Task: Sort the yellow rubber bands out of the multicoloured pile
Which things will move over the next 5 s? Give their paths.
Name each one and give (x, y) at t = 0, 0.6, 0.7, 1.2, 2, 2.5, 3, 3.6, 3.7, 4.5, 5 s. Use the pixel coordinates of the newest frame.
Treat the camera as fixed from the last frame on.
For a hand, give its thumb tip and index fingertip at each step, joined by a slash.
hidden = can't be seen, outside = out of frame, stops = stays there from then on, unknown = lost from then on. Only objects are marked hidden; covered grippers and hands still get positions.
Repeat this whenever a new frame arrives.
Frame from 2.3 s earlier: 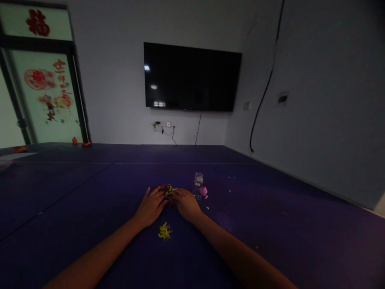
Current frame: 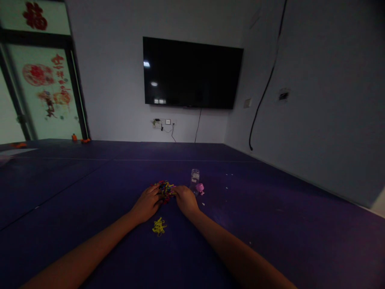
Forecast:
left hand: (160, 202)/(168, 198) (160, 201)/(167, 192) (160, 201)/(168, 192) (161, 196)/(163, 194) (166, 205)/(166, 203) (164, 205)/(163, 208) (165, 199)/(166, 210) (166, 198)/(166, 210) (166, 198)/(165, 212) (161, 199)/(165, 201) (159, 199)/(162, 201)
right hand: (177, 194)/(170, 190) (175, 192)/(171, 191) (176, 192)/(170, 191) (169, 198)/(161, 194) (165, 203)/(155, 197) (167, 199)/(163, 192) (169, 193)/(167, 198) (169, 194)/(168, 200) (169, 194)/(168, 200) (175, 199)/(167, 198) (175, 198)/(168, 197)

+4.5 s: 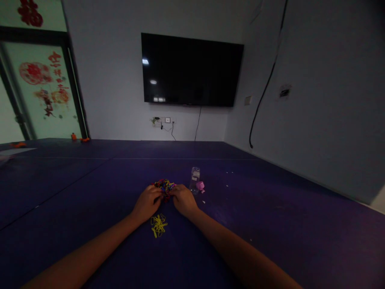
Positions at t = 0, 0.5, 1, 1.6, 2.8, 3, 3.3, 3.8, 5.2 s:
left hand: (162, 197)/(165, 199) (160, 197)/(163, 199) (163, 198)/(166, 196) (162, 197)/(165, 193) (160, 199)/(165, 199) (159, 198)/(165, 196) (159, 198)/(165, 196) (159, 194)/(166, 190) (162, 196)/(168, 190)

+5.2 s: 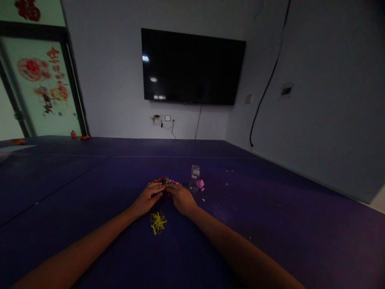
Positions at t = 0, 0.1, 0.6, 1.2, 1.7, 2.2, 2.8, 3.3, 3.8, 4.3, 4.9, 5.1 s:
left hand: (161, 194)/(167, 188) (161, 192)/(167, 187) (162, 194)/(165, 189) (161, 195)/(164, 199) (160, 189)/(160, 206) (161, 188)/(163, 208) (162, 191)/(163, 188) (163, 196)/(163, 195) (163, 193)/(163, 195) (164, 201)/(162, 207) (163, 200)/(158, 212) (164, 194)/(164, 203)
right hand: (173, 195)/(163, 191) (173, 195)/(163, 190) (169, 197)/(159, 192) (171, 194)/(162, 189) (179, 189)/(172, 186) (176, 192)/(172, 190) (168, 198)/(159, 191) (166, 202)/(155, 193) (167, 201)/(157, 191) (179, 189)/(176, 189) (180, 192)/(178, 192) (180, 192)/(178, 192)

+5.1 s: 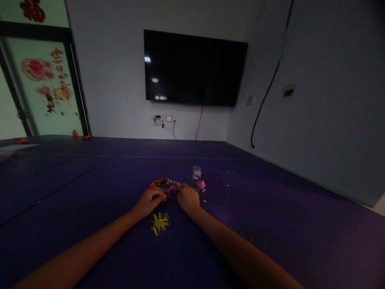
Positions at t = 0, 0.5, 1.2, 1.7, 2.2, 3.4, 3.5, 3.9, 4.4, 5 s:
left hand: (166, 195)/(165, 204) (166, 196)/(169, 192) (165, 195)/(169, 192) (161, 194)/(165, 192) (161, 192)/(164, 193) (163, 195)/(168, 194) (163, 196)/(169, 194) (164, 196)/(169, 195) (162, 196)/(166, 199) (164, 195)/(168, 195)
right hand: (181, 193)/(179, 193) (181, 193)/(178, 191) (181, 192)/(177, 191) (176, 193)/(170, 189) (175, 194)/(171, 191) (172, 195)/(173, 197) (172, 195)/(173, 197) (177, 191)/(178, 194) (171, 199)/(173, 199) (169, 198)/(168, 198)

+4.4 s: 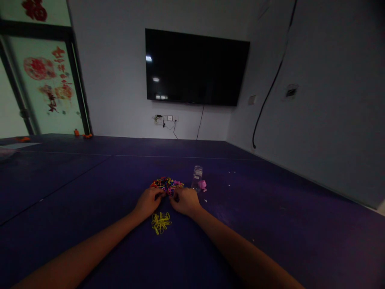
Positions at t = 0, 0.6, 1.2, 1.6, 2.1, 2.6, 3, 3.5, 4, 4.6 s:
yellow rubber band: hidden (167, 194) (165, 196) (165, 195) (164, 217) hidden hidden hidden hidden hidden
left hand: (162, 195)/(166, 198) (165, 195)/(168, 194) (166, 195)/(169, 193) (165, 194)/(168, 194) (163, 216)/(167, 217) (156, 214)/(166, 215) (156, 213)/(165, 213) (157, 214)/(166, 215) (157, 214)/(166, 215) (158, 208)/(163, 206)
right hand: (172, 198)/(174, 198) (169, 198)/(169, 198) (168, 199)/(166, 201) (166, 201)/(166, 202) (175, 191)/(176, 193) (186, 190)/(184, 185) (186, 191)/(184, 187) (185, 189)/(183, 189) (182, 186)/(184, 186) (179, 196)/(178, 198)

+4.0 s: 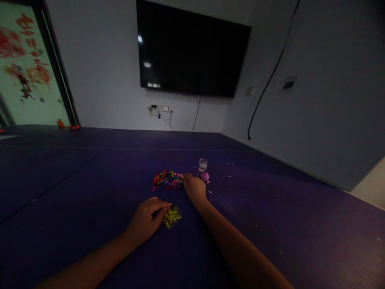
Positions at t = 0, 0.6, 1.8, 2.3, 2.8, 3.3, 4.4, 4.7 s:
left hand: (165, 208)/(174, 208) (165, 202)/(170, 200) (166, 203)/(170, 202) (166, 202)/(172, 200) (167, 203)/(172, 203) (166, 202)/(169, 197) (170, 209)/(172, 213) (170, 208)/(173, 211)
right hand: (185, 178)/(186, 179) (184, 189)/(182, 190) (184, 187)/(182, 189) (186, 182)/(185, 184) (186, 184)/(186, 187) (182, 189)/(179, 189) (188, 186)/(180, 185) (190, 188)/(182, 180)

